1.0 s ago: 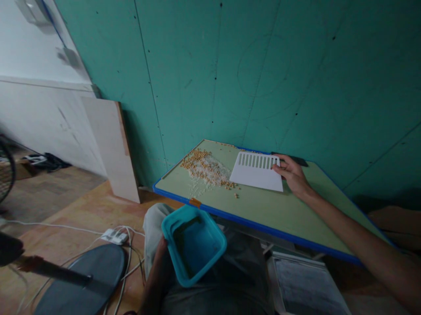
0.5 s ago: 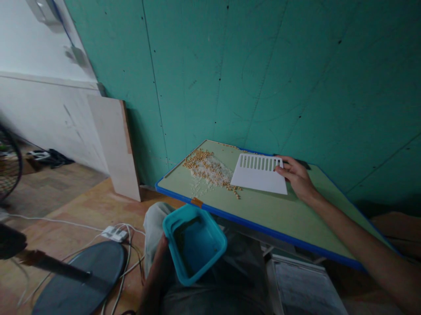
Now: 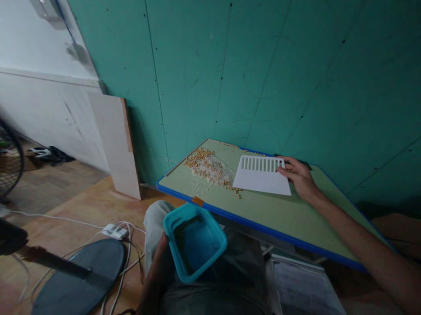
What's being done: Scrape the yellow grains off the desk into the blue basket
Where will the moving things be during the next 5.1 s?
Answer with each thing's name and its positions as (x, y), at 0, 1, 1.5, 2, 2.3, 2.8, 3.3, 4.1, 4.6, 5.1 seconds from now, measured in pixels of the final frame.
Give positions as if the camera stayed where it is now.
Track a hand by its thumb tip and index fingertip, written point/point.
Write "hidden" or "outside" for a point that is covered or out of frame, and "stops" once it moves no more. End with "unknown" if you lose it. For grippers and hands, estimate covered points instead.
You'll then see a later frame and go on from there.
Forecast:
white slotted plastic scraper: (262, 174) (269, 173) (273, 171) (274, 172) (266, 172) (254, 172) (251, 174) (252, 176) stops
right hand: (275, 168)/(276, 160) (282, 166)/(281, 158) (286, 162)/(287, 157) (286, 163)/(288, 158) (281, 165)/(282, 159) (268, 170)/(272, 163) (264, 171)/(269, 164) stops

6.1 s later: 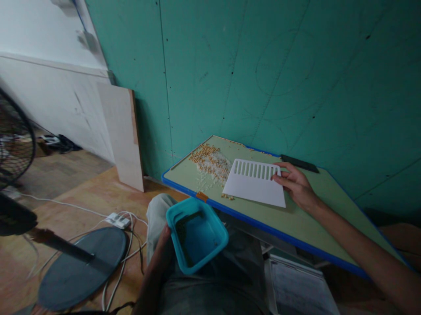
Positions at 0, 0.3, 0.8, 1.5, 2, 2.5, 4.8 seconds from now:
white slotted plastic scraper: (255, 182) (251, 183) (239, 188) (256, 171) (254, 173) (252, 174) (244, 181)
blue plastic basket: (197, 234) (197, 234) (213, 245) (207, 242) stops
left hand: (166, 225)/(178, 216) (168, 224)/(180, 215) (181, 230)/(194, 218) (180, 228)/(191, 221) (180, 228)/(189, 223) (179, 227)/(189, 221) (180, 228)/(187, 219)
right hand: (271, 176)/(272, 167) (268, 179)/(270, 168) (257, 190)/(263, 175) (272, 171)/(278, 163) (269, 171)/(276, 164) (268, 172)/(273, 165) (261, 183)/(269, 172)

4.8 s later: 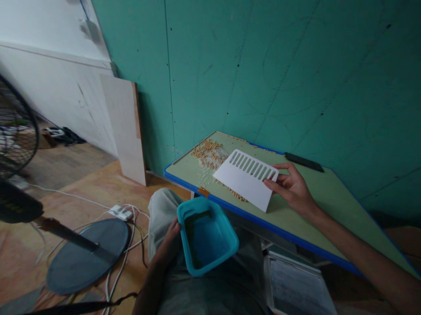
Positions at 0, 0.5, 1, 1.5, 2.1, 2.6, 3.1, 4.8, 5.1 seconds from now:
white slotted plastic scraper: (247, 178) (245, 180) (240, 182) (244, 178) (253, 171) (220, 167) (218, 169) (240, 157) (237, 157)
blue plastic basket: (207, 235) (214, 235) (221, 235) (220, 237) (206, 236) stops
right hand: (264, 181)/(273, 169) (263, 183)/(271, 171) (259, 186)/(267, 173) (263, 181)/(271, 167) (270, 172)/(277, 163) (240, 173)/(248, 157) (234, 171)/(241, 159) (251, 156)/(259, 149) (249, 158)/(256, 150)

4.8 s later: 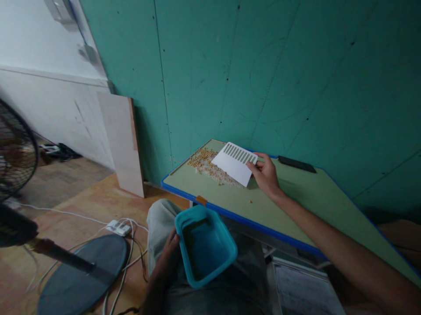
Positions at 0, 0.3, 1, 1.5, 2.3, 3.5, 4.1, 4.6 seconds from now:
white slotted plastic scraper: (235, 164) (232, 164) (227, 166) (224, 169) (221, 171) (216, 174) (211, 177) (208, 178)
blue plastic basket: (205, 245) (205, 245) (206, 245) (206, 245) (206, 244) (206, 245) (198, 239) (184, 227)
right hand: (246, 163)/(252, 155) (243, 164)/(250, 156) (240, 166)/(246, 157) (238, 168)/(243, 159) (235, 171)/(240, 161) (230, 174)/(235, 163) (227, 177)/(232, 165) (222, 177)/(228, 165)

